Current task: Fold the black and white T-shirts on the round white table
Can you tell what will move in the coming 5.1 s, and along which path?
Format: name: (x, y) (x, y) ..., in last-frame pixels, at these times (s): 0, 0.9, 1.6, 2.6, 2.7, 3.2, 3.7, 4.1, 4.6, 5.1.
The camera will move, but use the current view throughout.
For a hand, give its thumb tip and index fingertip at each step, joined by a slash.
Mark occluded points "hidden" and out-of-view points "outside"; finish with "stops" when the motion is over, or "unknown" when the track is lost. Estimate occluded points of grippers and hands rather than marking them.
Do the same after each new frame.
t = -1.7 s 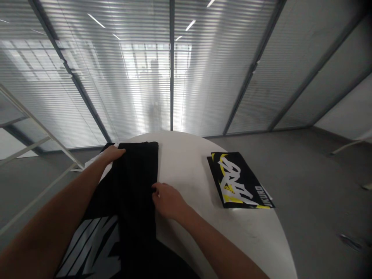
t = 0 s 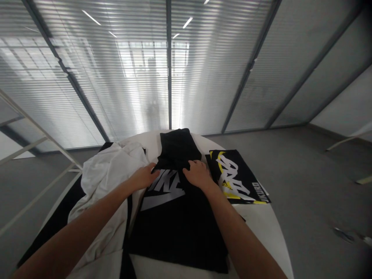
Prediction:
black Nike T-shirt: (177, 200) (175, 207) (177, 207) (178, 208) (178, 207) (178, 207) (180, 206) (180, 208) (176, 208) (173, 206)
left hand: (158, 172)/(157, 168) (151, 197)/(154, 181) (155, 203)/(163, 190) (164, 221)/(173, 202) (168, 231)/(176, 206) (170, 226)/(175, 198) (166, 228)/(170, 201) (165, 225)/(168, 202) (154, 198)/(161, 191) (154, 198)/(160, 194)
right hand: (185, 169)/(189, 162) (183, 195)/(187, 180) (195, 196)/(196, 183) (201, 206)/(203, 194) (203, 207)/(204, 195) (192, 204)/(197, 189) (207, 206)/(201, 192) (203, 201)/(196, 197) (163, 235)/(155, 219) (157, 245)/(152, 224)

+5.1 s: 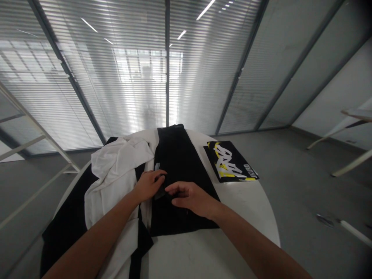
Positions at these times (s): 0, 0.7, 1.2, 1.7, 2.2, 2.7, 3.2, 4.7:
black Nike T-shirt: (181, 180) (178, 185) (178, 187) (182, 205) (182, 211) (184, 216) (183, 218) (185, 225)
left hand: (163, 176)/(167, 175) (158, 180)/(161, 177) (157, 183)/(158, 183) (164, 181)/(169, 173) (166, 182)/(169, 178) (167, 183)/(171, 177) (160, 175)/(162, 171) (161, 178)/(160, 173)
right hand: (172, 204)/(166, 192) (180, 191)/(173, 183) (184, 195)/(181, 177) (190, 176)/(187, 171) (186, 178)/(183, 173) (186, 177)/(182, 171) (189, 174)/(185, 171) (196, 171)/(195, 162)

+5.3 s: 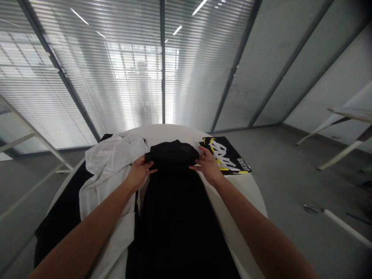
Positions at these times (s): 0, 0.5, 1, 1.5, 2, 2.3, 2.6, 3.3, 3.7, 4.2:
left hand: (155, 162)/(154, 157) (152, 168)/(154, 164) (149, 167)/(151, 168) (144, 174)/(152, 173) (153, 172)/(159, 167) (164, 179)/(167, 164) (163, 185)/(164, 167) (162, 186)/(165, 166) unknown
right hand: (196, 161)/(199, 147) (193, 165)/(192, 160) (193, 165)/(194, 165) (199, 174)/(192, 177) (186, 168)/(179, 160) (180, 182)/(174, 168) (183, 186)/(175, 173) (186, 167)/(182, 160) (185, 172)/(182, 160) (194, 163)/(188, 159)

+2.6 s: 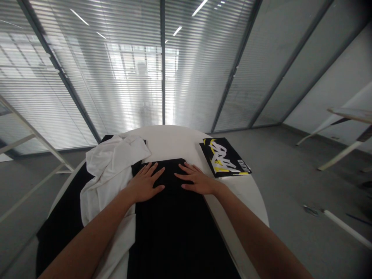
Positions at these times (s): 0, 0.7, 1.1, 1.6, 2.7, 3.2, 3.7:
right hand: (183, 187)/(176, 175) (187, 169)/(182, 162) (185, 174)/(182, 161) (194, 165)/(188, 160) (193, 165)/(186, 161) (193, 166)/(188, 160) (193, 165)/(187, 159)

